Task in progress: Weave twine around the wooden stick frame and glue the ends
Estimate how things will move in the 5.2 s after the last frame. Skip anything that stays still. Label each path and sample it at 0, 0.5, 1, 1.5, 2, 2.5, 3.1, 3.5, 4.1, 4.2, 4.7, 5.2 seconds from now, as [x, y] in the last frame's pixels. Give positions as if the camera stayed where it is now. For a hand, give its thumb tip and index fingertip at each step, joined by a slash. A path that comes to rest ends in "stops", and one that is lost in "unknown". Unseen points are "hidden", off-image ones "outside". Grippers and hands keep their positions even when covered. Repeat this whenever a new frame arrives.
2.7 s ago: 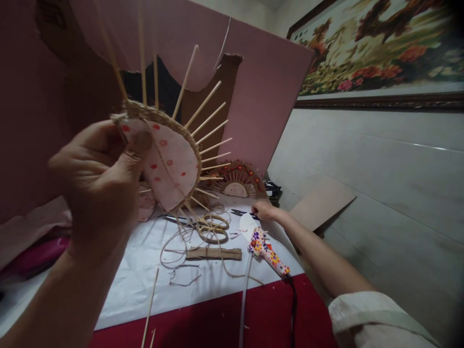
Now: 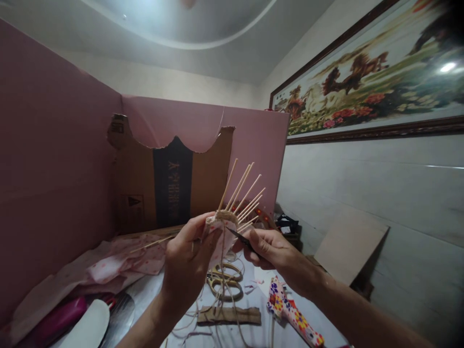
semicircular fabric-covered frame with wooden sticks: [224, 230] [224, 231] [225, 233] [229, 231] [231, 231] [231, 232] [228, 237] [224, 240] [228, 233] [225, 234] [224, 237] [231, 234]
small dark thread snips: [244, 242] [243, 240] [243, 239] [245, 242] [247, 247] [244, 247] [241, 257] [253, 257] [249, 248] [249, 248] [252, 248] [243, 258]
length of jute twine: [221, 290] [221, 289] [225, 289] [226, 288] [226, 288] [226, 289] [225, 297] [225, 299] [232, 290] [230, 290] [229, 289] [228, 297]
right hand: [248, 229]/[237, 256] [247, 227]/[238, 255] [244, 225]/[239, 253] [244, 224]/[237, 256] [243, 226]/[236, 263] [241, 230]/[236, 265] [246, 239]/[244, 281] [251, 230]/[241, 272] [246, 223]/[238, 264] [246, 224]/[238, 266] [250, 228]/[243, 262] [221, 254]/[227, 267]

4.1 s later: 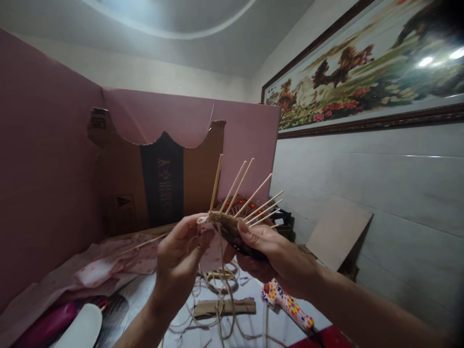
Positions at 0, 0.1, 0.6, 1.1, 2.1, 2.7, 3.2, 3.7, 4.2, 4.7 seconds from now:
semicircular fabric-covered frame with wooden sticks: [220, 229] [217, 230] [216, 233] [223, 230] [231, 231] [224, 249] [221, 248] [220, 250] stops
small dark thread snips: [241, 243] [241, 243] [244, 243] [236, 253] [208, 271] [239, 257] [240, 257] [238, 257] stops
length of jute twine: [225, 285] [223, 285] [222, 284] [221, 292] [212, 325] [219, 308] [215, 297] [214, 297] [210, 298] [211, 292]
left hand: [212, 232]/[211, 218] [211, 230]/[210, 217] [208, 226]/[207, 215] [216, 231]/[215, 220] [217, 247]/[224, 234] [213, 238]/[215, 231] [213, 237]/[209, 236] stops
right hand: [237, 218]/[230, 259] [237, 219]/[231, 261] [241, 223]/[236, 257] [213, 251]/[220, 263] [207, 280]/[204, 274] [242, 236]/[233, 270] [237, 230]/[232, 264] [236, 229]/[231, 264] [239, 228]/[228, 264] [237, 227]/[227, 261]

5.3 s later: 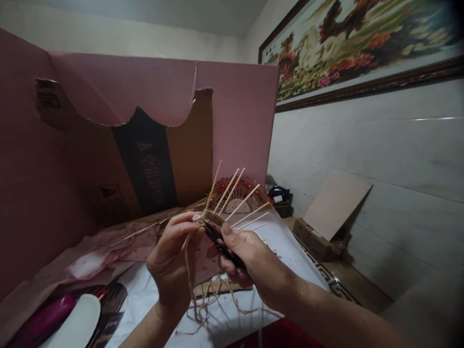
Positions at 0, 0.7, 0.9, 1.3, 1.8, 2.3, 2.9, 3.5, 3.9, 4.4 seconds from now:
semicircular fabric-covered frame with wooden sticks: [208, 244] [208, 245] [208, 245] [210, 245] [196, 240] [179, 230] [257, 170] [201, 216] [175, 227] [162, 238]
small dark thread snips: [225, 247] [217, 239] [215, 238] [248, 239] [241, 255] [223, 242] [277, 197] [245, 218] [272, 220] [254, 232]
length of jute twine: [194, 292] [195, 293] [195, 293] [194, 293] [194, 293] [178, 283] [168, 218] [216, 286] stops
left hand: [200, 230]/[201, 230] [201, 232]/[204, 232] [201, 232]/[203, 232] [198, 229]/[197, 229] [183, 218]/[178, 219] [150, 207]/[141, 213] [78, 203]/[78, 197] [196, 221]/[198, 205] [173, 225]/[169, 218] [157, 243]/[153, 239]
right hand: [222, 218]/[217, 255] [216, 222]/[219, 252] [213, 223]/[218, 253] [252, 239]/[236, 256] [222, 255]/[228, 263] [201, 249]/[206, 254] [255, 189]/[265, 199] [223, 232]/[233, 228] [250, 221]/[248, 218] [253, 235]/[252, 233]

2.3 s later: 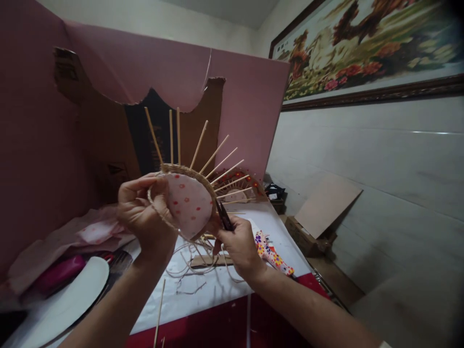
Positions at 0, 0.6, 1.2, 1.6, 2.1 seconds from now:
semicircular fabric-covered frame with wooden sticks: [188, 201] [260, 160] [208, 193] [183, 201] [169, 212]
small dark thread snips: [225, 217] [275, 185] [246, 199] [270, 200] [250, 218]
length of jute twine: [187, 242] [177, 193] [217, 249] stops
left hand: [166, 178]/[158, 181] [97, 169]/[99, 163] [205, 194]/[206, 182] [181, 199]/[178, 193] [164, 216]/[160, 211]
right hand: [206, 219]/[209, 226] [256, 177]/[264, 187] [226, 208]/[234, 207] [252, 199]/[249, 199] [248, 220]/[247, 219]

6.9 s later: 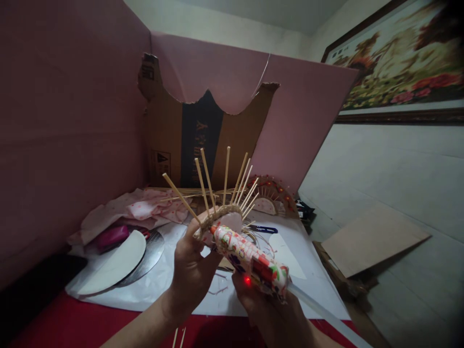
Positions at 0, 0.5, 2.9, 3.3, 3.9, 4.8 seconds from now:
semicircular fabric-covered frame with wooden sticks: [223, 219] [224, 219] [222, 219] [213, 222] [213, 224] [196, 208]
floral hot glue gun: hidden [251, 261] [257, 262] [255, 250] [252, 229] [286, 263]
left hand: [229, 241]/[220, 213] [231, 242]/[221, 213] [230, 242]/[220, 214] [226, 233]/[217, 215] [223, 228]/[214, 217] [203, 206]/[196, 201]

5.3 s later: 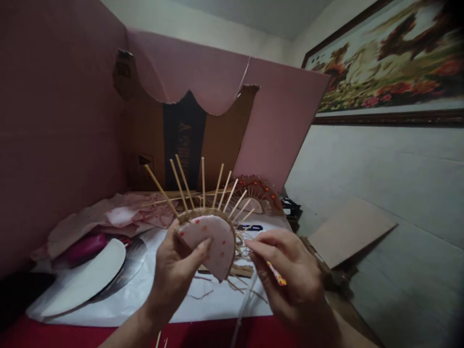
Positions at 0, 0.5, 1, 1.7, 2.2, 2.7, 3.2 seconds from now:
semicircular fabric-covered frame with wooden sticks: [209, 237] [206, 235] [202, 231] [203, 235] [203, 233] [203, 231] [199, 233]
left hand: [210, 237]/[201, 222] [216, 250]/[209, 228] [218, 250]/[213, 234] [220, 252]/[212, 232] [223, 257]/[211, 230] [224, 259]/[213, 232] [203, 231]/[190, 215]
right hand: [259, 255]/[246, 242] [208, 240]/[205, 239] [201, 245]/[197, 248] [211, 251]/[204, 241] [209, 257]/[199, 239] [209, 261]/[196, 239] [256, 220]/[258, 209]

